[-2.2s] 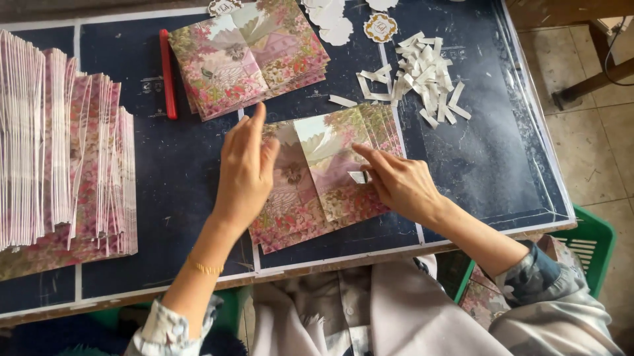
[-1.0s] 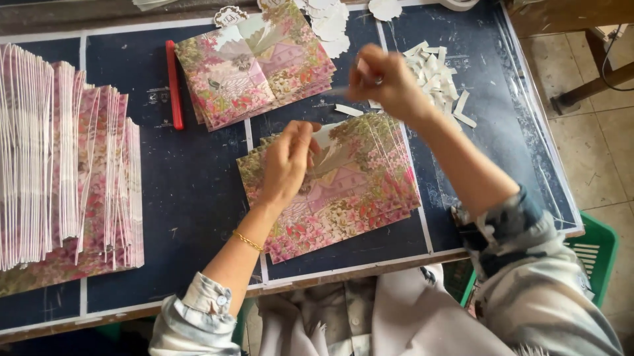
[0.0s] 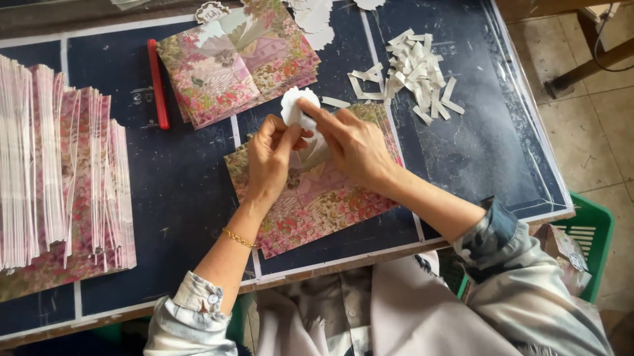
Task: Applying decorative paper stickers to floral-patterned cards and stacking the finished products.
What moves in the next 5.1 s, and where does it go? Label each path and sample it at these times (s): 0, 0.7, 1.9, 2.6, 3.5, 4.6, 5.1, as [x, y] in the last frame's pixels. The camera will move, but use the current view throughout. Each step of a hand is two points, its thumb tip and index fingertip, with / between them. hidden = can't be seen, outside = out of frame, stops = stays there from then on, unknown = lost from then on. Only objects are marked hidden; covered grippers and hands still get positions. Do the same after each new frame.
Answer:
small craft knife: [311, 121] [367, 77] [325, 158] [315, 157] [312, 197] [341, 178] [343, 174]
white and gold scalloped sticker: [299, 108] [301, 109] [305, 174] [306, 175] [307, 174] hidden hidden
pink floral folded card: [238, 57] [238, 57] [238, 57] [238, 57] [266, 82] [311, 182] [312, 180]
left hand: [299, 125]/[300, 133] [297, 125]/[296, 133] [276, 121]/[283, 107] [278, 148]/[285, 104] [264, 103]/[273, 77] [289, 117]/[293, 112] [317, 136]/[305, 124]
right hand: [325, 126]/[306, 101] [375, 79]/[368, 52] [319, 171]/[320, 159] [321, 170]/[317, 159] [315, 194]/[306, 170] [349, 181]/[344, 147] [352, 179]/[349, 152]

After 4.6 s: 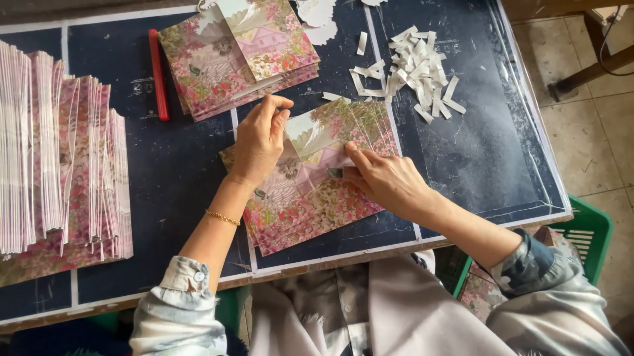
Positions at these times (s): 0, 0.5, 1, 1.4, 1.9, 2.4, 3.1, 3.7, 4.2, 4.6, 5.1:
small craft knife: [339, 173] [340, 170] [360, 77] outside [327, 113] [401, 78] [335, 134] [329, 136] [330, 140] [326, 145] [315, 157]
white and gold scalloped sticker: [373, 2] [373, 2] outside [346, 34] [327, 106] [324, 107] [311, 154] [311, 164] stops
left hand: [288, 110]/[291, 105] [316, 131]/[304, 117] [325, 136]/[305, 135] [321, 131]/[308, 124] [318, 121]/[318, 137] [314, 118]/[317, 138] [274, 124]/[270, 103] [288, 145]/[273, 122] [296, 151]/[271, 122] [299, 153]/[271, 122] unknown
right hand: [346, 176]/[343, 142] [349, 175]/[347, 147] outside [364, 30]/[366, 29] [341, 126]/[319, 101] [386, 91]/[394, 61] [324, 157]/[333, 158] [323, 160]/[319, 142] [322, 162]/[319, 148] [325, 161]/[324, 150] [319, 155]/[317, 151]

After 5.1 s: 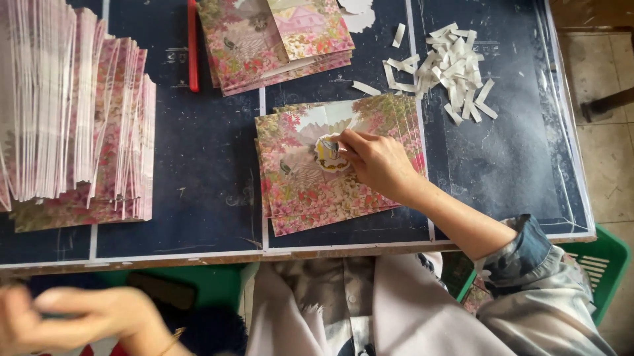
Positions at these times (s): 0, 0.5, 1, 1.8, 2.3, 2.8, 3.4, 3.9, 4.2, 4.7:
small craft knife: [339, 149] [336, 151] [336, 151] [340, 152] [340, 152] [338, 155] [353, 198] [390, 245] [385, 164] [392, 99]
pink floral folded card: [275, 28] [275, 28] [275, 28] [275, 28] [275, 28] [275, 28] [276, 31] [329, 159] [331, 164] [339, 168]
right hand: [343, 148]/[342, 143] [345, 151]/[337, 141] [347, 151]/[338, 143] [349, 151]/[340, 143] [349, 152]/[340, 144] [342, 156]/[338, 145] [355, 216]/[346, 172] [382, 220]/[379, 206] [396, 168]/[377, 141] [394, 70]/[412, 88]

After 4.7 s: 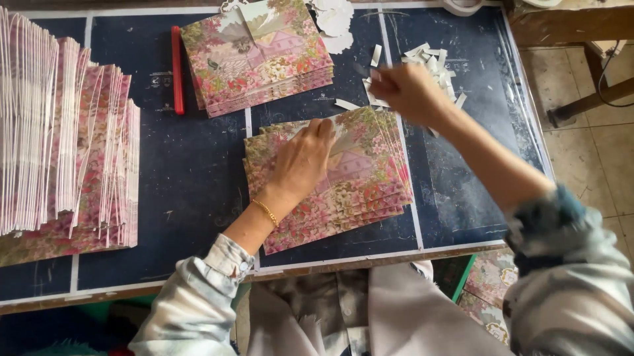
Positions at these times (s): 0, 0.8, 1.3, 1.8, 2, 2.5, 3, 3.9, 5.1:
small craft knife: [371, 113] [375, 9] [331, 120] [416, 91] [350, 132] [324, 152] [350, 145] [340, 148] [334, 156]
white and gold scalloped sticker: hidden [340, 35] [328, 106] [329, 109] [336, 113] [328, 123] [330, 162] [325, 164] [324, 165]
left hand: [334, 143]/[328, 133] [328, 123]/[325, 127] [324, 124]/[323, 141] [322, 122]/[327, 140] [321, 124]/[322, 145] [322, 132]/[320, 154] [305, 110]/[313, 129] [304, 173]/[305, 120] [291, 142]/[292, 102]
right hand: [372, 85]/[389, 102] [352, 39]/[364, 37] [345, 128]/[324, 104] [417, 98]/[418, 73] [344, 143]/[348, 119] [337, 141]/[341, 141] [341, 167]/[354, 164] [335, 167]/[331, 146] [332, 165]/[337, 160]

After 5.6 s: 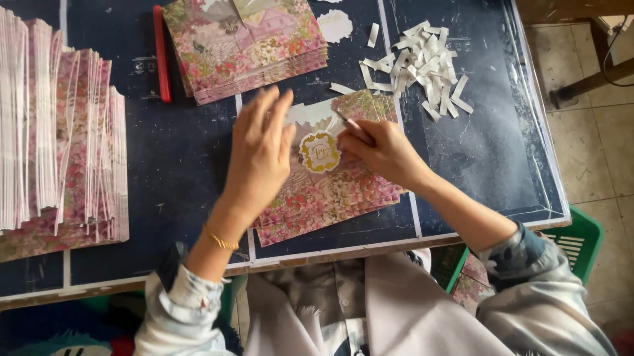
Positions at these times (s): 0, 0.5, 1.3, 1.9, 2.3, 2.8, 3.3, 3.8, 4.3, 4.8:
small craft knife: [355, 128] [332, 133] [333, 185] [363, 182] [346, 179] [375, 144] [373, 78] [370, 5] [315, 110] [425, 73]
white and gold scalloped sticker: [334, 26] [334, 26] [334, 26] [334, 26] [334, 26] [334, 26] [330, 31] [337, 52] [310, 94] [319, 100]
pink floral folded card: [246, 34] [246, 34] [263, 45] [305, 158] [310, 161] [318, 163] stops
left hand: [293, 126]/[291, 95] [321, 169]/[314, 138] [263, 81]/[279, 57] [335, 222]/[331, 186] [277, 120]/[270, 116] [321, 127]/[309, 106] [316, 119]/[308, 118] [313, 112]/[312, 116] [308, 107]/[306, 127] [308, 111]/[307, 138]
right hand: [338, 142]/[342, 147] [327, 145]/[340, 143] [338, 183]/[333, 164] [374, 170]/[362, 155] [350, 184]/[354, 152] [362, 154]/[382, 158] [327, 45]/[346, 23] [344, 47]/[355, 32] [328, 110]/[305, 87] [428, 70]/[421, 54]

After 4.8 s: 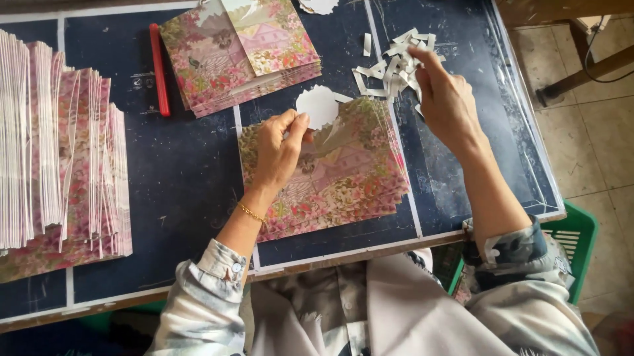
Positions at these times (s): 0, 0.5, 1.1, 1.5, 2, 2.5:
small craft knife: [416, 77] [342, 126] [338, 141] [334, 145] [334, 141] [329, 141]
white and gold scalloped sticker: [317, 107] [318, 116] [316, 163] [318, 165] [322, 163] [323, 165]
left hand: [305, 117]/[305, 144] [309, 121]/[313, 148] [284, 103]/[294, 107] [296, 114]/[303, 111] [306, 169]/[295, 126] [320, 184]/[313, 160]
right hand: [419, 75]/[412, 59] [336, 136]/[342, 116] [333, 162]/[332, 151] [326, 168]/[327, 151] [330, 166]/[326, 146] [333, 162]/[334, 142]

